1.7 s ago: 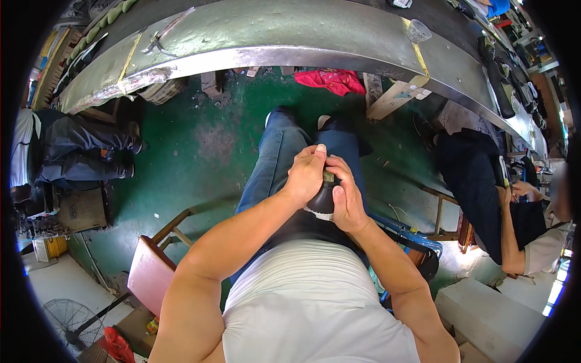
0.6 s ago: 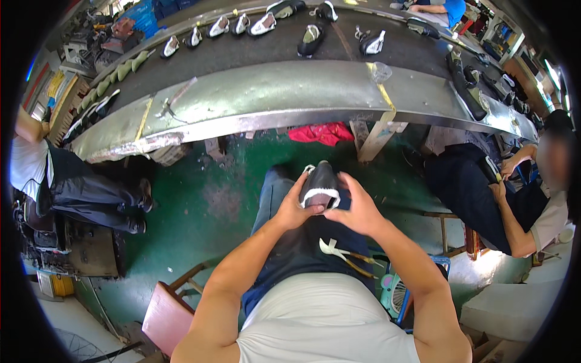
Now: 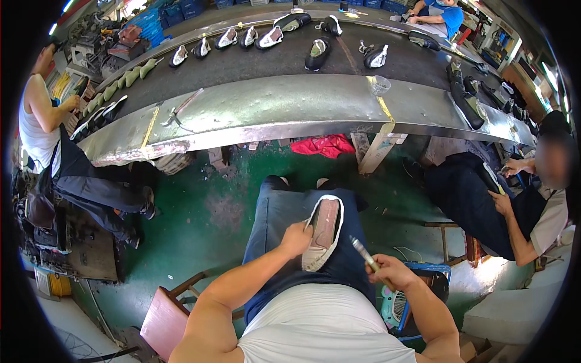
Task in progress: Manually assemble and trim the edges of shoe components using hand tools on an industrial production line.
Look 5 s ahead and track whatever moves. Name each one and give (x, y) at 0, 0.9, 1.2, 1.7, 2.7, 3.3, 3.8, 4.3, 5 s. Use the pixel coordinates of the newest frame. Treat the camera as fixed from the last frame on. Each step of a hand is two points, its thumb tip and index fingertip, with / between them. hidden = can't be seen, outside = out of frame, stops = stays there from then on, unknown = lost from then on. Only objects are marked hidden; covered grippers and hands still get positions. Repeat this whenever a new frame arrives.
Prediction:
black loafer on a green last: (322, 232) (331, 237) (331, 239) (334, 231) (337, 233) (332, 235) (326, 229) (333, 234) (326, 233)
metal lasting pliers: (370, 261) (346, 255) (338, 254) (344, 239) (348, 236) (339, 256) (367, 249) (349, 245) (347, 237)
left hand: (310, 225)/(307, 229) (314, 265)/(314, 235) (307, 244)/(314, 240) (312, 237)/(311, 226) (322, 258)/(326, 236) (314, 265)/(308, 230) (341, 202)/(331, 194) (321, 241)/(319, 236) (318, 234)/(314, 216)
right hand: (373, 275)/(367, 267) (358, 265)/(354, 248) (359, 262)/(355, 256) (351, 255)/(353, 241) (352, 244)/(357, 245) (343, 267)/(346, 267) (365, 266)/(363, 262) (356, 257)/(356, 247) (354, 246)/(354, 236)

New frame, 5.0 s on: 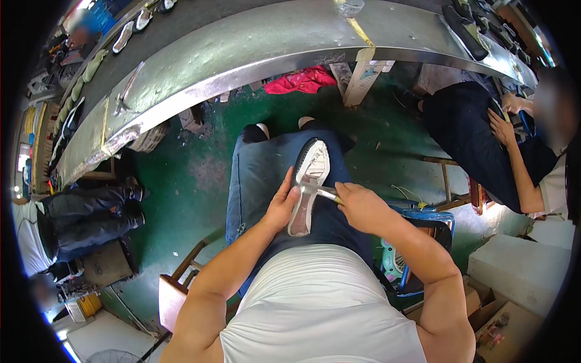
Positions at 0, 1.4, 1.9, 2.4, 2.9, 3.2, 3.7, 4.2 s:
black loafer on a green last: (308, 186) (310, 187) (309, 188) (309, 189) (301, 192) (306, 186) (207, 156) (325, 184)
metal lasting pliers: (329, 195) (331, 171) (320, 173) (323, 189) (339, 194) (314, 218) (349, 202) (363, 138)
left hand: (299, 189)/(293, 168) (308, 191)/(313, 169) (309, 194)/(295, 168) (306, 216)/(292, 182) (290, 159)/(315, 167) (308, 161)/(317, 167) (199, 137)/(243, 108) (296, 162)/(337, 172)
right hand: (341, 202)/(340, 190) (337, 178)/(344, 186) (327, 183)/(337, 186) (328, 202)/(338, 201) (343, 209)/(346, 212) (324, 226)/(334, 222) (347, 212)/(349, 215) (347, 156)/(351, 153)

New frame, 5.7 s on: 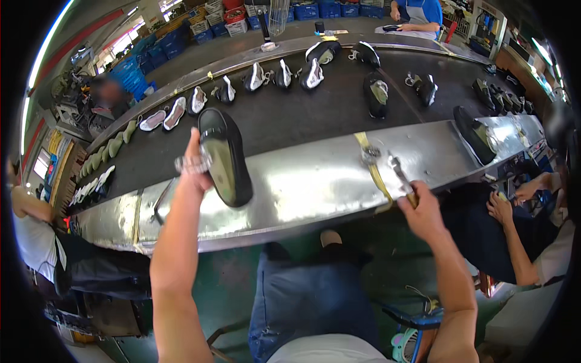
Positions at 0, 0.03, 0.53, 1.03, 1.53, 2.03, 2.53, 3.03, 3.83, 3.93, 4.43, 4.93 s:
black loafer on a green last: (224, 157) (219, 148) (227, 138) (247, 121) stops
metal lasting pliers: (404, 181) (403, 172) (426, 125) (418, 132) (413, 135) (410, 131) (419, 122) (427, 169) (340, 309) (326, 319) (335, 267) (315, 309)
black loafer on a green last: (323, 51) (323, 51) (323, 51) (323, 51) (333, 56) (337, 56) (262, 122) (252, 181) (283, 328) (282, 325) (285, 321) (288, 317)
left hand: (201, 137)/(232, 145) (197, 124)/(225, 133) (222, 154)/(209, 135) (284, 74)/(279, 74) (328, 60)/(315, 58) (330, 71)/(326, 68) (232, 161)/(245, 137) (251, 208)/(228, 183) (284, 301)/(274, 279) (279, 298)/(274, 279) (285, 300)/(281, 279) (285, 295)/(280, 275)
right hand: (401, 205)/(410, 190) (403, 191)/(412, 176) (427, 134)/(434, 123) (422, 141)/(429, 130) (414, 143)/(422, 131) (414, 142)/(422, 129) (422, 134)/(429, 123) (426, 183)/(436, 168) (342, 328)/(340, 320) (331, 333)/(330, 326) (322, 288)/(318, 285) (319, 315)/(313, 317)

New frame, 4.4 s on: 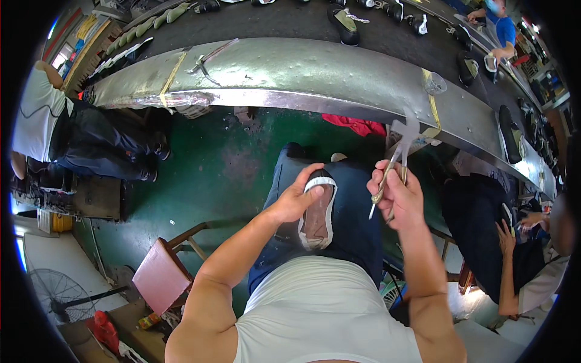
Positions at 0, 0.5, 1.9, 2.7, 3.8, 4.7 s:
metal lasting pliers: (398, 159) (347, 209) (340, 195) (335, 164) (320, 167) (372, 203)
black loafer on a green last: (317, 210) (319, 207) (320, 202) (308, 197) (304, 177) (343, 209)
left hand: (320, 189)/(321, 166) (320, 184)/(319, 163) (320, 177)/(322, 161) (313, 226)/(304, 177) (299, 207)/(297, 162) (324, 231)/(338, 207)
right hand: (379, 177)/(371, 175) (350, 217)/(341, 219) (346, 212)/(352, 208) (324, 190)/(324, 172) (315, 205)/(322, 159) (363, 223)/(366, 213)

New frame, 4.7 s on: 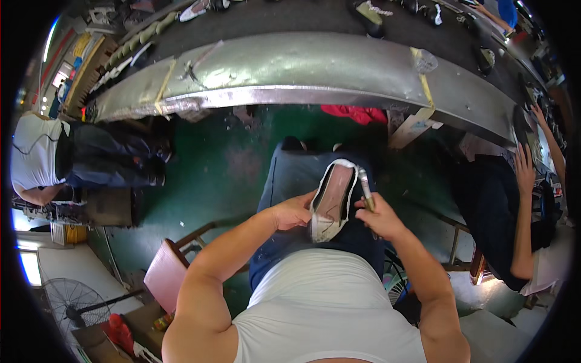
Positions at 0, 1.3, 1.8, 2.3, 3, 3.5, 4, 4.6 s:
metal lasting pliers: (367, 192) (350, 206) (364, 196) (346, 191) (332, 228) (383, 215) (360, 215) (360, 202)
black loafer on a green last: (333, 200) (340, 200) (339, 198) (337, 200) (339, 200) (320, 181) (338, 201) (341, 203)
left hand: (317, 223)/(331, 199) (317, 199)/(320, 194) (330, 210)/(334, 190) (328, 219)/(325, 194) (327, 231)/(319, 197) (324, 190)/(310, 140) (329, 202)/(325, 189) (332, 194)/(329, 191)
right hand: (358, 213)/(362, 203) (360, 223)/(361, 210) (363, 211)/(370, 213) (352, 201)/(362, 204) (339, 232)/(348, 229) (378, 228)/(376, 228) (362, 234)/(364, 229) (364, 218)/(369, 218)

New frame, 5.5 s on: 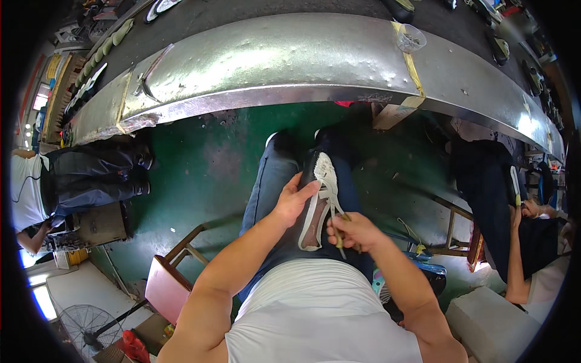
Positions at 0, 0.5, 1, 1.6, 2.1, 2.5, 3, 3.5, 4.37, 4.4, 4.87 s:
metal lasting pliers: (334, 214) (336, 171) (343, 219) (363, 224) (365, 234) (373, 224) (360, 216) (387, 108) (431, 24) stops
black loafer on a green last: (318, 200) (318, 202) (316, 205) (339, 210) (344, 204) (338, 207) (336, 210) (291, 162) outside stops
left hand: (317, 181)/(314, 171) (324, 185)/(314, 178) (325, 187)/(320, 182) (344, 211)/(326, 180) (350, 212)/(326, 177) (339, 231)/(315, 192) (338, 227)/(311, 187) (279, 128)/(280, 121) outside outside outside
right hand: (334, 219)/(331, 227) (341, 181)/(351, 189) (353, 231)/(354, 222) (369, 236)/(375, 230) (370, 247)/(376, 245) (377, 240)/(381, 242) (365, 227)/(372, 225) (413, 126)/(420, 103) (440, 39)/(449, 34) stops

